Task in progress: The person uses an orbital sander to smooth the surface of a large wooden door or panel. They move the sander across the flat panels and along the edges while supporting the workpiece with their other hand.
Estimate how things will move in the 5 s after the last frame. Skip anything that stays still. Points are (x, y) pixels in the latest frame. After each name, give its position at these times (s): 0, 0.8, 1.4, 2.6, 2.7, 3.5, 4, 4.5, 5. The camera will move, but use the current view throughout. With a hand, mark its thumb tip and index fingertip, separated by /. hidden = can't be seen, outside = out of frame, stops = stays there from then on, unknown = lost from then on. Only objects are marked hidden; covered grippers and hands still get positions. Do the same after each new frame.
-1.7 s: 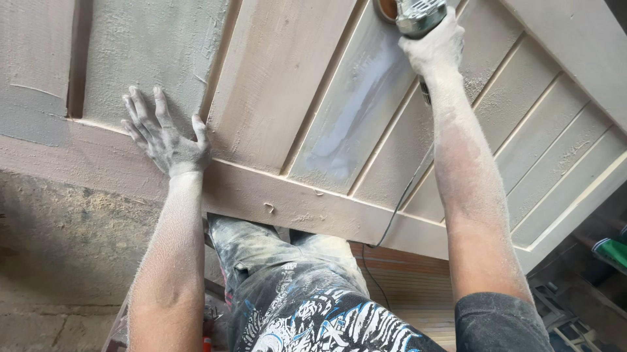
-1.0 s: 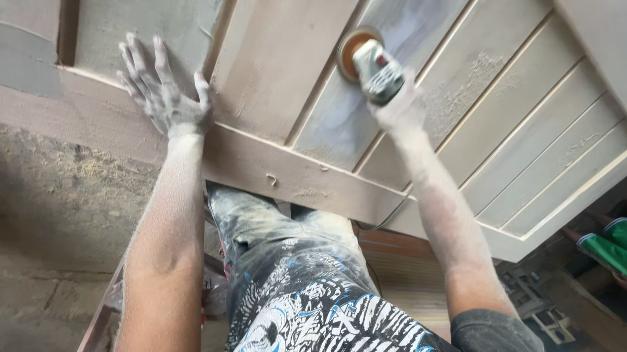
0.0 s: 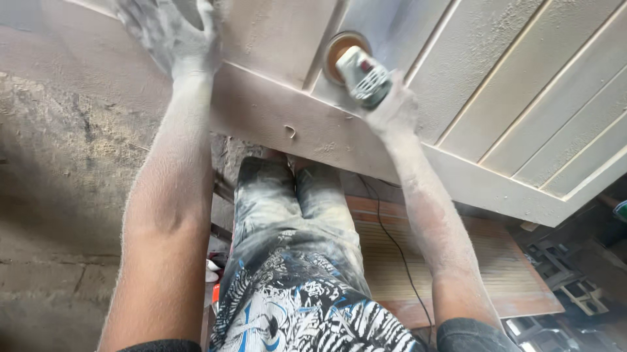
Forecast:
corded handheld sander with orange disc: (364, 78) (375, 68) (394, 89) (444, 57) (432, 68) (442, 56) (424, 65) (475, 8) (504, 47)
left hand: (200, 5)/outside outside outside outside outside outside outside (216, 1)/outside (220, 6)/outside
right hand: (357, 104)/(384, 87) (364, 96)/(393, 74) (384, 112)/(412, 91) (429, 70)/(462, 49) (421, 83)/(450, 64) (425, 76)/(455, 59) (416, 91)/(444, 70) (453, 34)/(496, 0) outside

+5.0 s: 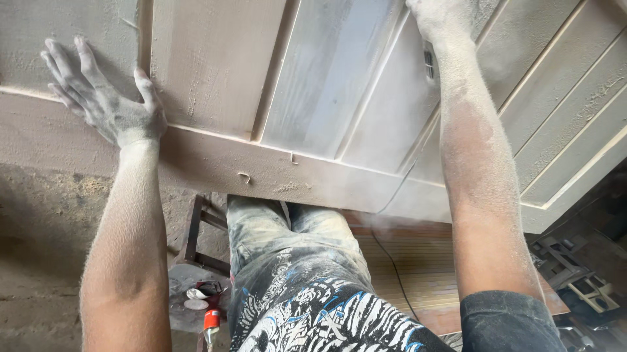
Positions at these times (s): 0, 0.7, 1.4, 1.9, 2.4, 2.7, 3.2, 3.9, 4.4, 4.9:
corded handheld sander with orange disc: (429, 61) (363, 22) (365, 59) (401, 13) (443, 36) (370, 12) (360, 2) outside (369, 44) outside
left hand: (136, 84)/(79, 47) (137, 76)/(75, 48) (136, 80)/(75, 48) (141, 66)/(78, 41) (141, 75)/(82, 41) (140, 75)/(80, 43) (137, 68)/(72, 40) (142, 75)/(77, 40) (139, 66)/(74, 34) (139, 73)/(73, 34)
right hand: (409, 6)/outside (359, 53)/(387, 17) (351, 78)/(373, 47) (386, 47)/(421, 16) outside (361, 40)/outside (360, 36)/outside outside (367, 56)/(398, 31) outside

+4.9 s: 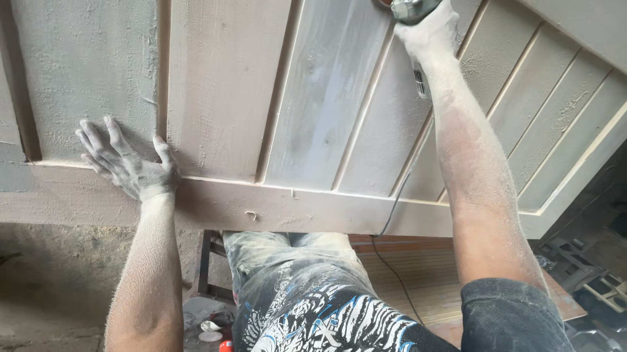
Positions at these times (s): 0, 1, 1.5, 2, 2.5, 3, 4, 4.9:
corded handheld sander with orange disc: (413, 8) outside (411, 70) (406, 77) (421, 51) (375, 160) (404, 93) (377, 152)
left hand: (156, 142)/(105, 119) (156, 138)/(108, 119) (152, 140)/(107, 118) (154, 139)/(105, 119) (158, 146)/(106, 127) (151, 144)/(103, 128) (145, 146)/(104, 141) (137, 152)/(103, 150)
right hand: (397, 28)/(426, 4) (409, 23)/outside (396, 103)/(421, 70) (401, 107)/(425, 80) (409, 68)/(439, 40) (375, 172)/(392, 152) (394, 104)/(415, 86) (380, 171)/(396, 148)

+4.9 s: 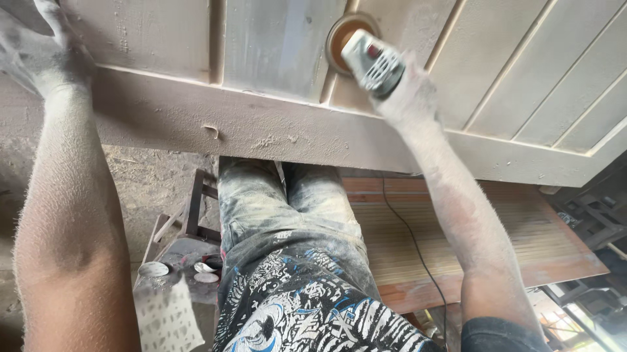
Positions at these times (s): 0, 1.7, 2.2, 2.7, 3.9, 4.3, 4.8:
corded handheld sander with orange disc: (374, 66) hidden hidden (362, 76) hidden (407, 37) outside

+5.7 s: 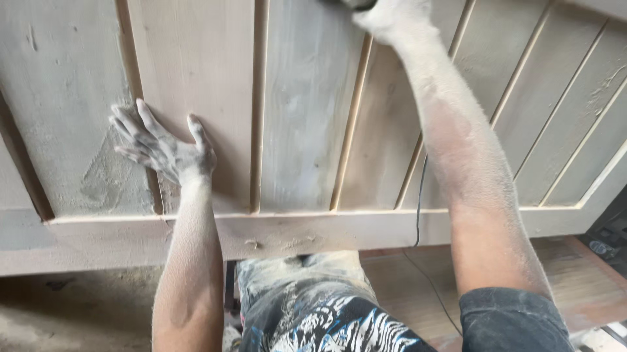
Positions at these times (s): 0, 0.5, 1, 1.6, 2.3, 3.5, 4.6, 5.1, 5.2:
corded handheld sander with orange disc: (361, 3) (418, 22) (356, 172) (383, 106) (392, 126) hidden (437, 103) outside outside
left hand: (189, 114)/(134, 103) (190, 113)/(139, 101) (176, 118)/(124, 108) (183, 122)/(133, 117) (182, 120)/(131, 112) (179, 119)/(129, 116) (191, 110)/(141, 97) (215, 100)/(165, 84) (223, 102)/(177, 85)
right hand: (358, 22)/(380, 5) (401, 44)/(424, 10) (365, 180)/(380, 160) (375, 132)/(398, 106) (393, 149)/(417, 119) unknown

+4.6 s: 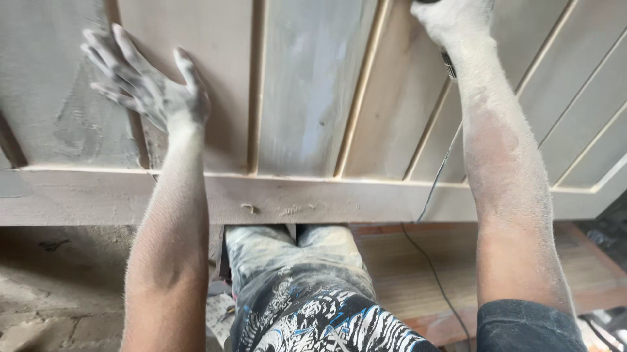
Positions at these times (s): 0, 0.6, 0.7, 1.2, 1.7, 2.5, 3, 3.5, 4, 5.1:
corded handheld sander with orange disc: (447, 61) outside outside (293, 34) (324, 56) (233, 138) (235, 99) (233, 139) (238, 143) (270, 148)
left hand: (174, 52)/(114, 32) (201, 40)/(141, 15) (211, 45)/(156, 20) (194, 57)/(142, 28) (59, 139)/(1, 126) (78, 134)/(27, 139) (80, 134)/(32, 138) (86, 133)/(33, 142) stops
right hand: (413, 19)/outside outside outside (294, 59)/(314, 13) (315, 84)/(345, 53) (239, 161)/(252, 135) (240, 123)/(253, 92) (242, 162)/(252, 134) (248, 169)/(257, 143) (276, 174)/(288, 149)

